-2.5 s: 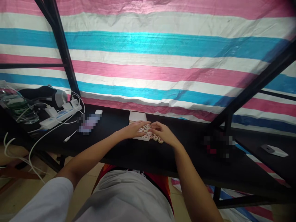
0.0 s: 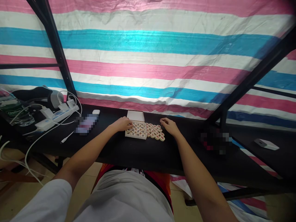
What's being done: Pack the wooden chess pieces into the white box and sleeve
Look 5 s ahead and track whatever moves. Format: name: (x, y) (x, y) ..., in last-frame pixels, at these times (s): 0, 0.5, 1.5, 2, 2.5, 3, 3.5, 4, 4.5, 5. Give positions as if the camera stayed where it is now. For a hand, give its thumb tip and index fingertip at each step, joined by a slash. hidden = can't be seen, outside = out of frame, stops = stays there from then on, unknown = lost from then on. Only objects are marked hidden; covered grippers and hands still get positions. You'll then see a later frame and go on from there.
round wooden chess piece: hidden hidden hidden hidden hidden hidden (129, 122) (125, 123) stops

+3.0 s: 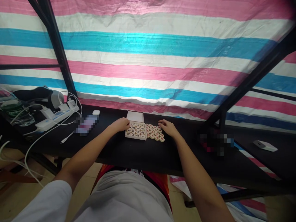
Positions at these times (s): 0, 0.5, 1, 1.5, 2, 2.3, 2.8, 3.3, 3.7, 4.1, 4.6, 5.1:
round wooden chess piece: hidden (129, 123) (125, 124) stops
round wooden chess piece: hidden hidden hidden hidden hidden (129, 129) (128, 127) (121, 129) stops
left hand: (130, 126)/(128, 127) (131, 124)/(130, 122) (123, 128)/(124, 124) (124, 129)/(126, 123) (124, 127)/(126, 120) (131, 131)/(128, 128) (130, 129)/(128, 127) (124, 131)/(117, 130) (125, 127)/(120, 129) (128, 134)/(128, 134) (125, 131)/(124, 129) (124, 132)/(119, 131)

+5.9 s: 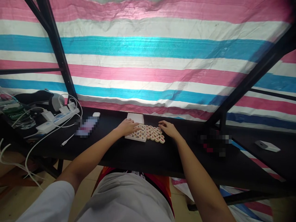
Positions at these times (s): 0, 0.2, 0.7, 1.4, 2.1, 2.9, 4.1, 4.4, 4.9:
round wooden chess piece: hidden hidden hidden hidden hidden (132, 128) (123, 127) (121, 126) (121, 126)
round wooden chess piece: hidden hidden hidden hidden hidden hidden (130, 132) (115, 127) (120, 129)

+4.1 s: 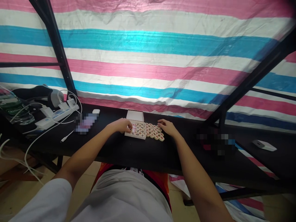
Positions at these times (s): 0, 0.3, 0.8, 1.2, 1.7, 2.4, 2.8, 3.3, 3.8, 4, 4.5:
round wooden chess piece: (129, 129) (115, 124) (119, 126) hidden hidden (119, 126) (119, 126) hidden hidden hidden hidden
round wooden chess piece: hidden hidden hidden (133, 132) (131, 126) (117, 128) (118, 130) hidden hidden hidden (119, 130)
round wooden chess piece: hidden hidden hidden hidden hidden hidden hidden hidden (134, 125) (132, 125) (128, 119)
left hand: (131, 131)/(131, 129) (119, 123)/(116, 122) (121, 127)/(118, 127) (133, 134)/(135, 134) (131, 130)/(131, 130) (117, 130)/(114, 129) (119, 130)/(116, 126) (119, 133)/(122, 115) (120, 134)/(124, 119) (120, 134)/(125, 119) (129, 116)/(128, 116)
right hand: (159, 124)/(157, 122) (159, 124)/(158, 122) (159, 124)/(157, 123) (159, 124)/(157, 122) (159, 124)/(157, 122) (159, 124)/(157, 122) (152, 122)/(149, 121) (135, 124)/(136, 124) (134, 125)/(134, 126) (133, 125)/(133, 126) (131, 124)/(130, 125)

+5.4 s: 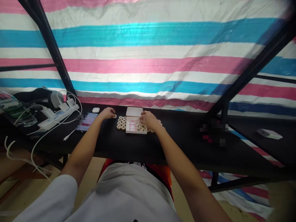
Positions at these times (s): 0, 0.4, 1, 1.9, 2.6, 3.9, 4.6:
round wooden chess piece: hidden hidden (124, 113) (114, 118) (114, 122) hidden hidden
round wooden chess piece: hidden hidden hidden hidden (137, 119) (121, 115) (112, 125)
left hand: (116, 118)/(115, 115) (117, 118)/(117, 118) (125, 114)/(126, 114) (115, 118)/(114, 118) (120, 116)/(117, 119) (124, 115)/(122, 116) (115, 126)/(114, 124)
right hand: (141, 121)/(140, 122) (140, 121)/(140, 122) (136, 122)/(137, 123) (135, 126)/(134, 125) (137, 122)/(135, 118) (137, 123)/(133, 119) (139, 122)/(138, 121)

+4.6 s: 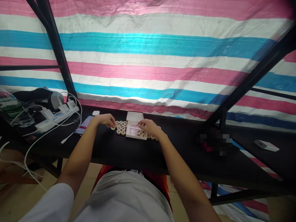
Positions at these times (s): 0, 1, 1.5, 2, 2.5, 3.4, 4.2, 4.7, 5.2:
round wooden chess piece: hidden (138, 130) (131, 124) (112, 131) stops
round wooden chess piece: hidden hidden hidden hidden (142, 127) (123, 120) (111, 120) (113, 122) hidden
round wooden chess piece: hidden hidden hidden hidden hidden hidden (143, 131) (143, 130) (133, 125)
left hand: (115, 128)/(115, 127) (122, 121)/(120, 122) (130, 127)/(130, 125) (114, 131)/(114, 130) (116, 132)/(113, 128) (127, 123)/(123, 124) (110, 121)/(110, 120) (114, 117)/(113, 117) (134, 125)/(132, 124)
right hand: (140, 127)/(138, 125) (139, 132)/(137, 129) (134, 127)/(133, 122) (142, 129)/(141, 128) (143, 128)/(141, 127) (136, 128)/(133, 121) (143, 131)/(142, 131) (141, 131)/(142, 130) (135, 128)/(134, 124)

